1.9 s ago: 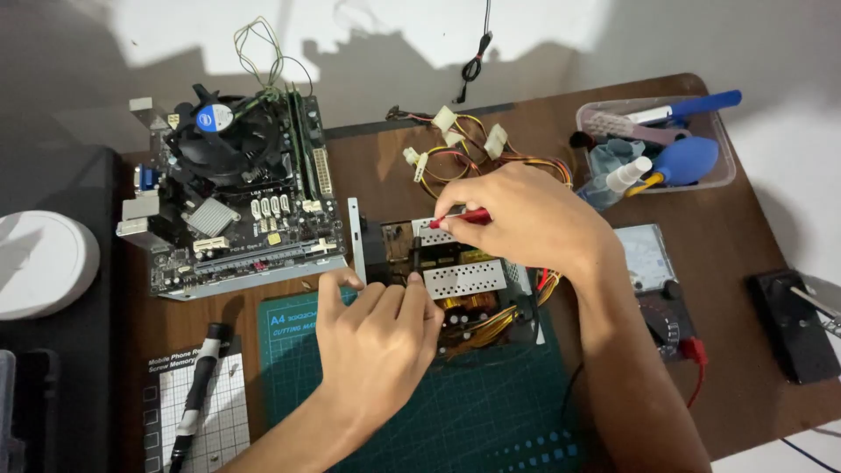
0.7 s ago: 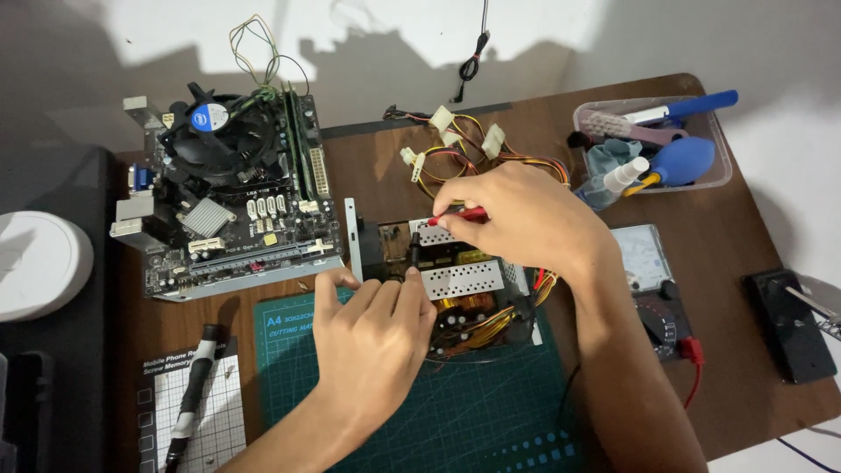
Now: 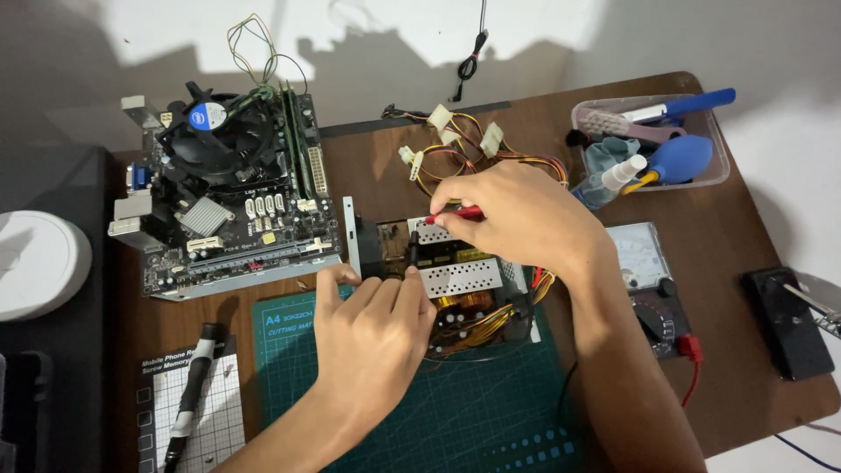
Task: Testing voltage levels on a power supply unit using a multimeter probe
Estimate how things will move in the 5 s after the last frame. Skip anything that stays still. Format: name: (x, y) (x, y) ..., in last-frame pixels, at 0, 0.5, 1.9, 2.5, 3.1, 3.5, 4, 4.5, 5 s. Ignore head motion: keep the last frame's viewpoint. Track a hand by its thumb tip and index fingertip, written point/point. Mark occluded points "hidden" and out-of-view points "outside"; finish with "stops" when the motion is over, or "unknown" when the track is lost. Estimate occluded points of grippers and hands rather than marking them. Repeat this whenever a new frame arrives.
red multimeter probe: (467, 213) (478, 208) (478, 210) (480, 209) (483, 207) (482, 207) (488, 212) (484, 210) (478, 212)
black multimeter probe: (413, 254) (418, 254) (425, 253) (425, 253) (427, 249) (426, 248) (430, 258) (428, 256) (420, 257)
left hand: (416, 276)/(411, 301) (420, 281)/(420, 284) (423, 282)/(423, 285) (425, 281)/(425, 282) (423, 282)/(426, 271) (424, 280)/(426, 274) (426, 284)/(427, 296) (427, 285)/(427, 293) (425, 286)/(419, 291)
right hand: (441, 221)/(440, 224) (459, 214)/(450, 221) (458, 216)/(452, 228) (464, 213)/(452, 223) (465, 211)/(458, 223) (463, 211)/(457, 223) (468, 223)/(465, 230) (460, 221)/(457, 228) (456, 224)/(453, 231)

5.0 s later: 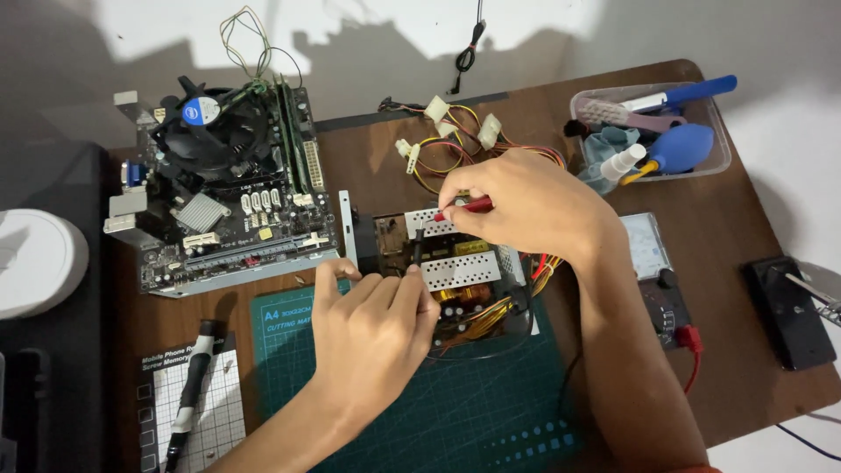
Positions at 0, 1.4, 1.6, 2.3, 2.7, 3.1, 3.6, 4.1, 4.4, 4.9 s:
red multimeter probe: (474, 205) (465, 208) (464, 208) (459, 208) (459, 209) (460, 210) (460, 206) (458, 208) (463, 204) (463, 203)
left hand: (422, 280)/(416, 284) (420, 279)/(412, 287) (419, 278)/(412, 290) (412, 272)/(403, 304) (417, 277)/(409, 285) (414, 276)/(406, 307) (408, 270)/(400, 305) (409, 274)/(405, 297) (412, 271)/(409, 278) (413, 270)/(410, 274)
right hand: (452, 217)/(450, 224) (441, 216)/(440, 225) (441, 218)/(437, 224) (440, 218)/(435, 225) (438, 216)/(434, 224) (439, 215)/(435, 225) (437, 213)/(435, 219) (437, 214)/(431, 221) (440, 211)/(437, 217) (441, 209)/(441, 214)

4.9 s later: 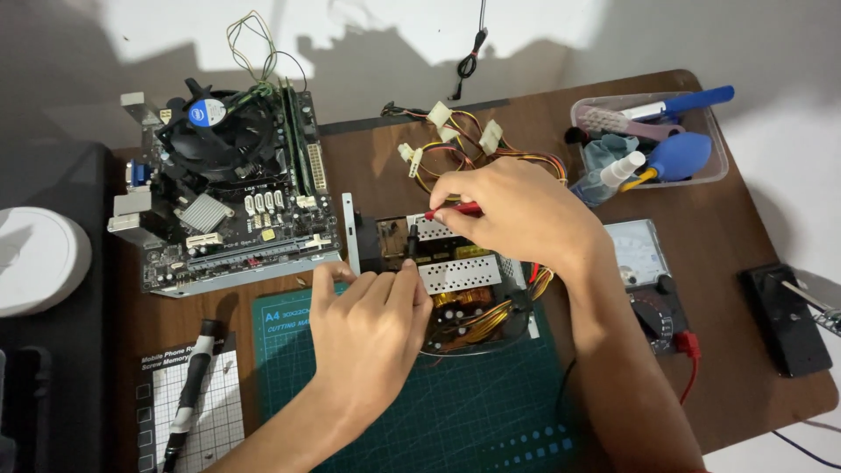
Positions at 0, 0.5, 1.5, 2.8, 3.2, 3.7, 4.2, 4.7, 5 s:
red multimeter probe: (465, 208) (470, 206) (470, 210) (490, 204) (488, 207) stops
black multimeter probe: (411, 247) (416, 247) (418, 248) (429, 251) (431, 251) (429, 249) (423, 246) (421, 254) (419, 268)
left hand: (414, 273)/(411, 277) (421, 273)/(416, 280) (422, 274)/(419, 276) (427, 279)/(426, 277) (427, 279)/(427, 278) (427, 277)/(426, 272) (422, 276)/(421, 274) (425, 280)/(421, 282) (422, 295)/(419, 299)
right hand: (443, 213)/(442, 218) (451, 211)/(445, 215) (451, 219)/(448, 221) (468, 209)/(463, 216) (468, 217)/(462, 224) (471, 212)/(464, 221) (457, 211)/(450, 219) stops

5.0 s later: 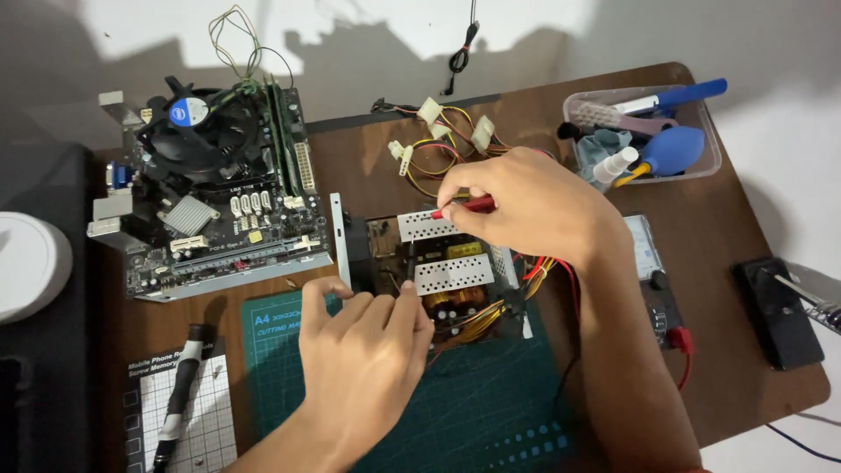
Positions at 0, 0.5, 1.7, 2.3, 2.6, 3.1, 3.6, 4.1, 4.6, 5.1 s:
red multimeter probe: (474, 204) (469, 218) (464, 220) (461, 236) (450, 240) stops
left hand: (414, 297)/(411, 301) (407, 297)/(408, 291) (402, 289)/(404, 291) (399, 286)/(396, 316) (402, 288)/(394, 319) (404, 286)/(394, 323) (399, 290)/(392, 323) stops
right hand: (453, 210)/(447, 220) (466, 230)/(454, 240) (462, 233)/(446, 239) (460, 240)/(479, 242) (449, 240)/(470, 240) (450, 242)/(464, 242) (454, 255)/(473, 265) (464, 249)/(487, 238) stops

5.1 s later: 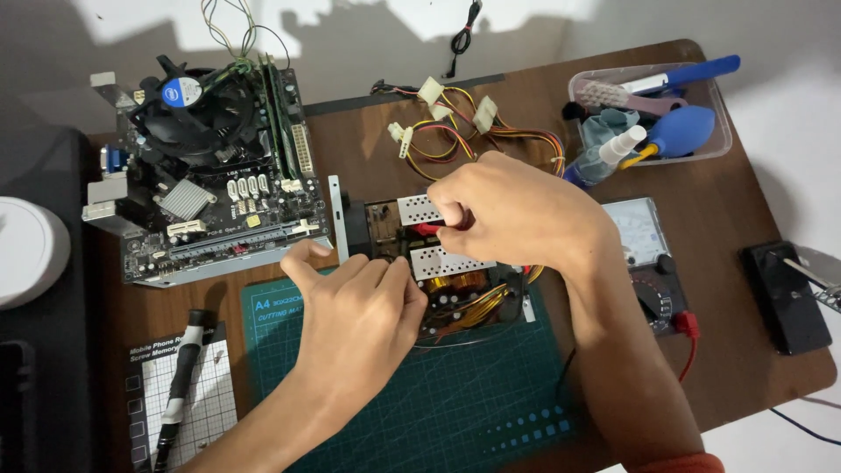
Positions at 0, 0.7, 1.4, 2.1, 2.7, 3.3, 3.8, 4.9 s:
red multimeter probe: (451, 226) (461, 223) (483, 207) (468, 215) (467, 217) (460, 221) (467, 232) (461, 226)
black multimeter probe: (402, 248) (405, 252) (414, 241) (418, 240) (417, 241) stops
left hand: (400, 273)/(391, 313) (403, 277)/(394, 314) (407, 276)/(410, 270) (404, 269)/(412, 267) (409, 266)/(410, 271) (407, 265)/(410, 270) (405, 260)/(405, 288) (407, 263)/(404, 291)
right hand: (461, 231)/(489, 222) (469, 232)/(490, 220) (482, 220)/(494, 228) (464, 220)/(491, 226) (464, 220)/(494, 220) (466, 221)/(488, 224) (474, 241)/(511, 227) (482, 229)/(512, 221)

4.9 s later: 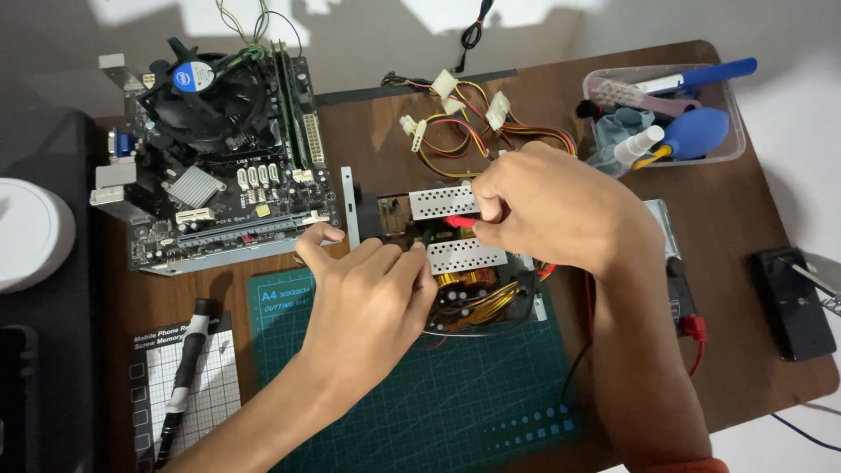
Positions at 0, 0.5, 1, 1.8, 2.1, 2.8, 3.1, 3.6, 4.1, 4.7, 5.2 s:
red multimeter probe: (476, 222) (476, 222) (478, 221) (497, 202) (491, 202) (492, 187) (503, 180) (504, 199) (508, 219) (502, 230) (503, 238)
black multimeter probe: (426, 239) (424, 239) (426, 240) (433, 254) (433, 255) (440, 271) (443, 279) (421, 322) (425, 318) stops
left hand: (420, 258)/(416, 286) (420, 257)/(413, 286) (421, 257)/(414, 287) (436, 262)/(437, 267) (436, 258)/(430, 276) (437, 269)/(453, 267) (440, 279)/(456, 279) (429, 306)/(421, 319) stops
right hand: (496, 226)/(529, 219) (495, 224)/(529, 215) (483, 225)/(495, 232) (482, 214)/(471, 213) (476, 212)/(468, 208) (477, 194)/(467, 194) (487, 185)/(474, 185) (495, 210)/(483, 224) (501, 234)/(505, 247) (512, 246)/(543, 230) (502, 253)/(546, 229)

